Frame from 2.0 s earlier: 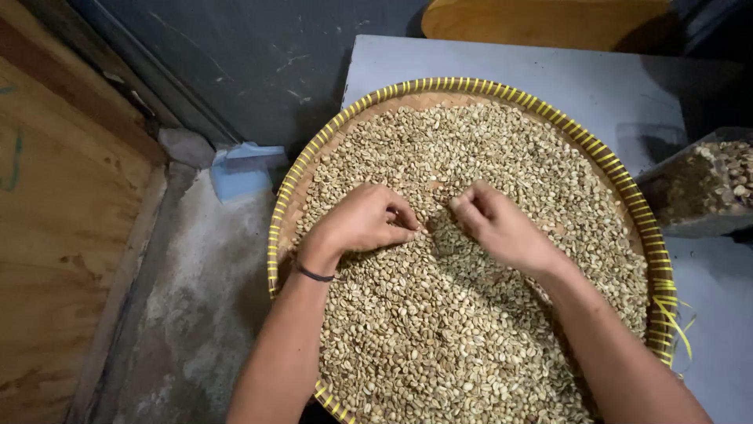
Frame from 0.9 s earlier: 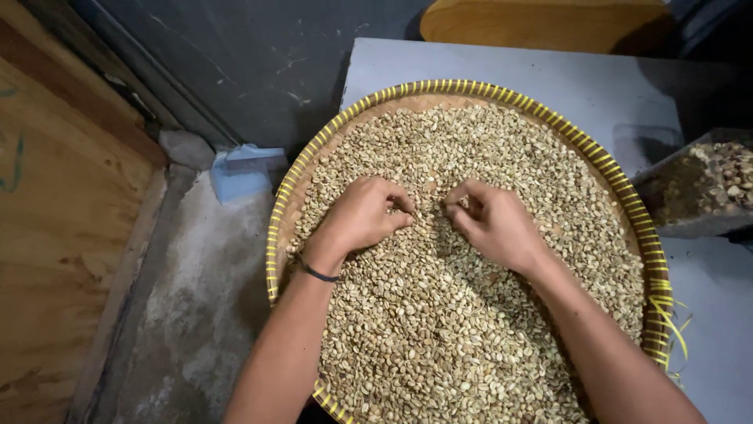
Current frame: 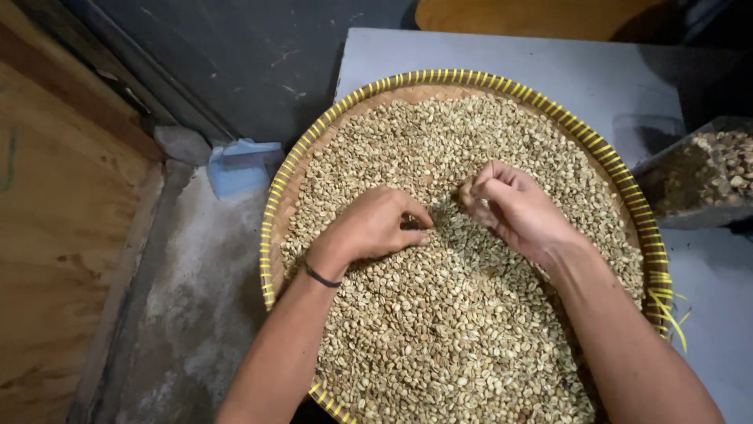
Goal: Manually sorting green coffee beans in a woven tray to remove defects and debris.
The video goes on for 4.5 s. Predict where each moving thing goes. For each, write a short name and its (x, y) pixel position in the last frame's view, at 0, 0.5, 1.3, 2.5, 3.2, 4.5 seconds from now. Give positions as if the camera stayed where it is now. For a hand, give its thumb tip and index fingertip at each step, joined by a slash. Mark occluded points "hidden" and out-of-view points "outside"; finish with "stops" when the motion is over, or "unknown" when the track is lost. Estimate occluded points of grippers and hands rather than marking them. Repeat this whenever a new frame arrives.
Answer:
left hand: (419, 237)/(430, 226) (411, 188)/(410, 206) (428, 251)/(427, 251) (429, 225)/(429, 235) (422, 238)/(433, 232) (428, 236)/(429, 239)
right hand: (475, 194)/(480, 189) (466, 245)/(461, 246) (483, 207)/(493, 202) (480, 212)/(465, 216) (465, 208)/(458, 216) (489, 195)/(470, 200)

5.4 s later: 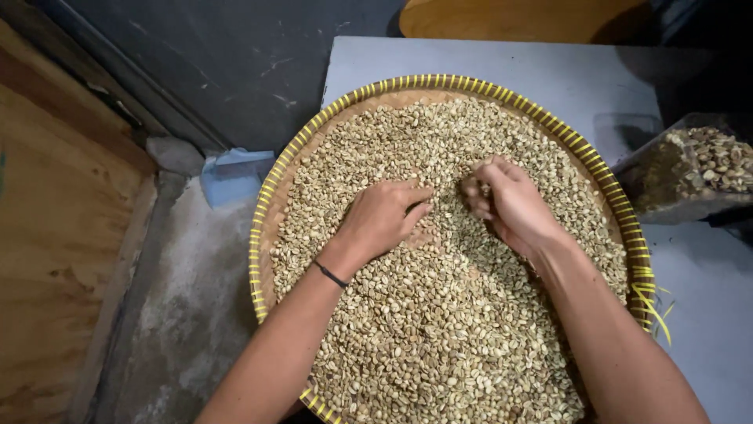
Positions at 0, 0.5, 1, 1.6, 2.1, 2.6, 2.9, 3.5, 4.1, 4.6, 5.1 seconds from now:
left hand: (424, 208)/(433, 200) (414, 186)/(414, 200) (413, 190)/(414, 198) (389, 171)/(396, 187) (412, 209)/(422, 203) (408, 201)/(406, 203) (396, 162)/(397, 172) (405, 199)/(412, 196) (404, 189)/(407, 195) (409, 190)/(415, 185) (411, 199)/(412, 200)
right hand: (474, 172)/(474, 172) (460, 178)/(459, 200) (464, 187)/(455, 197) (445, 206)/(439, 206) (476, 181)/(462, 187) (429, 205)/(423, 197) (467, 177)/(464, 181) (444, 209)/(436, 206) (444, 208)/(430, 199) (476, 177)/(462, 185) (453, 208)/(455, 221)

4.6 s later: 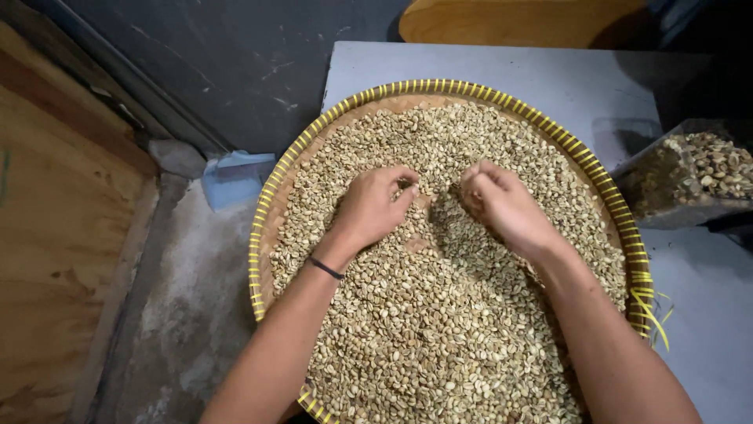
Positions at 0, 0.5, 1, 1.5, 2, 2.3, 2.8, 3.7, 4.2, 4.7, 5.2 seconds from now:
left hand: (407, 196)/(413, 191) (409, 204)/(410, 205) (411, 205)/(411, 207) (405, 174)/(412, 182) (426, 210)/(421, 215) (417, 227)/(420, 228) (421, 179)/(424, 190) (450, 249)/(454, 246) (450, 232)/(445, 237) (439, 206)/(437, 221) (447, 243)/(450, 244)
right hand: (473, 183)/(459, 191) (450, 213)/(452, 227) (435, 226)/(430, 216) (449, 210)/(444, 213) (441, 213)/(436, 215) (455, 223)/(448, 223) (482, 161)/(500, 185) (490, 234)/(474, 226) (495, 261)/(492, 259) (518, 224)/(509, 231) (477, 227)/(465, 217)

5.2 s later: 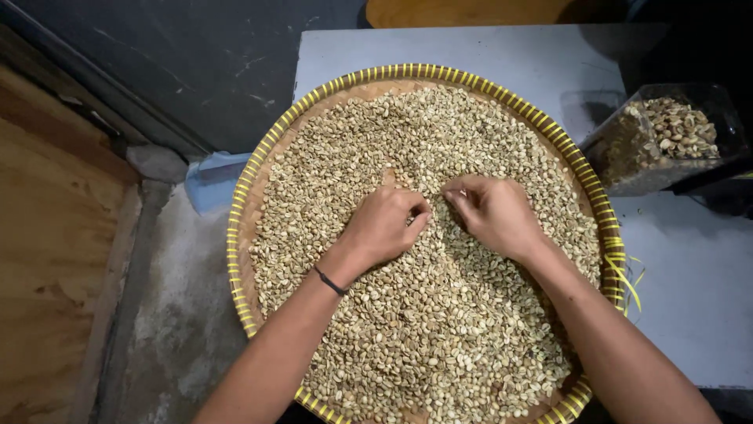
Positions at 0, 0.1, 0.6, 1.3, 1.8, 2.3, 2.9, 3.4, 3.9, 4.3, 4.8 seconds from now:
handful of defective coffee beans: hidden hidden hidden hidden hidden hidden hidden (431, 211) (448, 229) (541, 185) (699, 111)
left hand: (421, 224)/(424, 225) (418, 221)/(419, 223) (391, 169)/(394, 180) (415, 236)/(419, 235) (406, 218)/(404, 219) (413, 227)/(423, 225) (417, 195)/(421, 206) (411, 173)/(443, 181) (437, 185)/(450, 117) (469, 241)/(452, 186) (470, 241)/(457, 188)
right hand: (450, 206)/(439, 198) (444, 205)/(433, 198) (431, 218)/(424, 212) (473, 193)/(467, 195) (456, 216)/(444, 228) (449, 237)/(449, 236) (480, 176)/(480, 188) (447, 186)/(439, 209) (447, 200)/(434, 219) (558, 139)/(572, 174) (744, 50)/(690, 83)

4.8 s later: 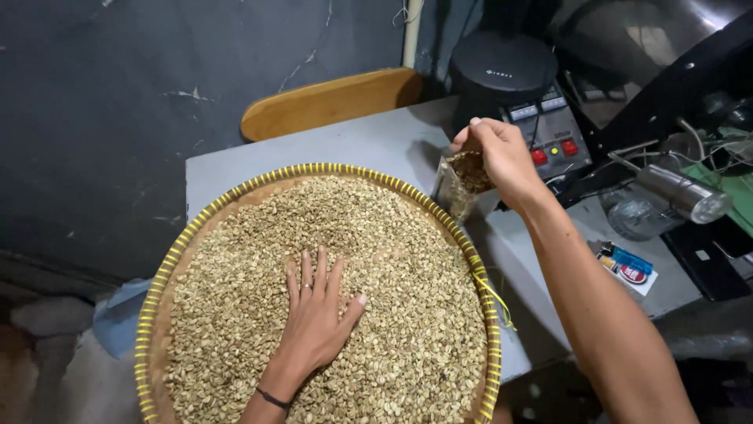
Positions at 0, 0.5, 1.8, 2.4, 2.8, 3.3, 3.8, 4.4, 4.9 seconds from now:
pile of green coffee beans: (327, 318) (327, 318) (328, 314) (332, 311) (332, 320) (328, 319) (330, 319) (315, 330) (328, 319)
left hand: (362, 294)/(342, 253) (357, 295)/(341, 254) (397, 302)/(386, 260) (312, 295)/(293, 252) (278, 288)/(258, 262) (271, 289)/(254, 258) (288, 296)/(269, 263) (281, 353)/(286, 316) (364, 421)/(375, 421)
right hand: (474, 120)/(456, 144) (475, 168)/(449, 155) (450, 188)/(466, 158) (380, 275)/(386, 233) (275, 322)/(294, 263) (337, 362)/(332, 301) (381, 339)/(404, 284) (377, 374)/(360, 349) (436, 375)/(446, 390)

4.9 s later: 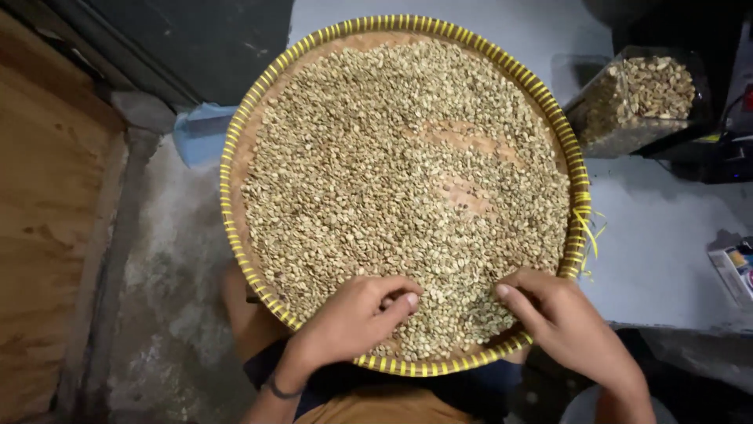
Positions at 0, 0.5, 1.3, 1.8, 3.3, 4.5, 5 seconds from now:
left hand: (415, 300)/(420, 304) (382, 195)/(393, 206) (310, 196)/(321, 161) (337, 198)/(313, 157) (350, 171)/(349, 168) (352, 163)/(358, 158) (361, 181)/(367, 178)
right hand: (497, 290)/(498, 308) (424, 205)/(408, 208) (420, 204)/(398, 172) (373, 167)/(378, 125) (386, 193)/(384, 182) (419, 152)/(421, 136) (400, 195)/(393, 192)

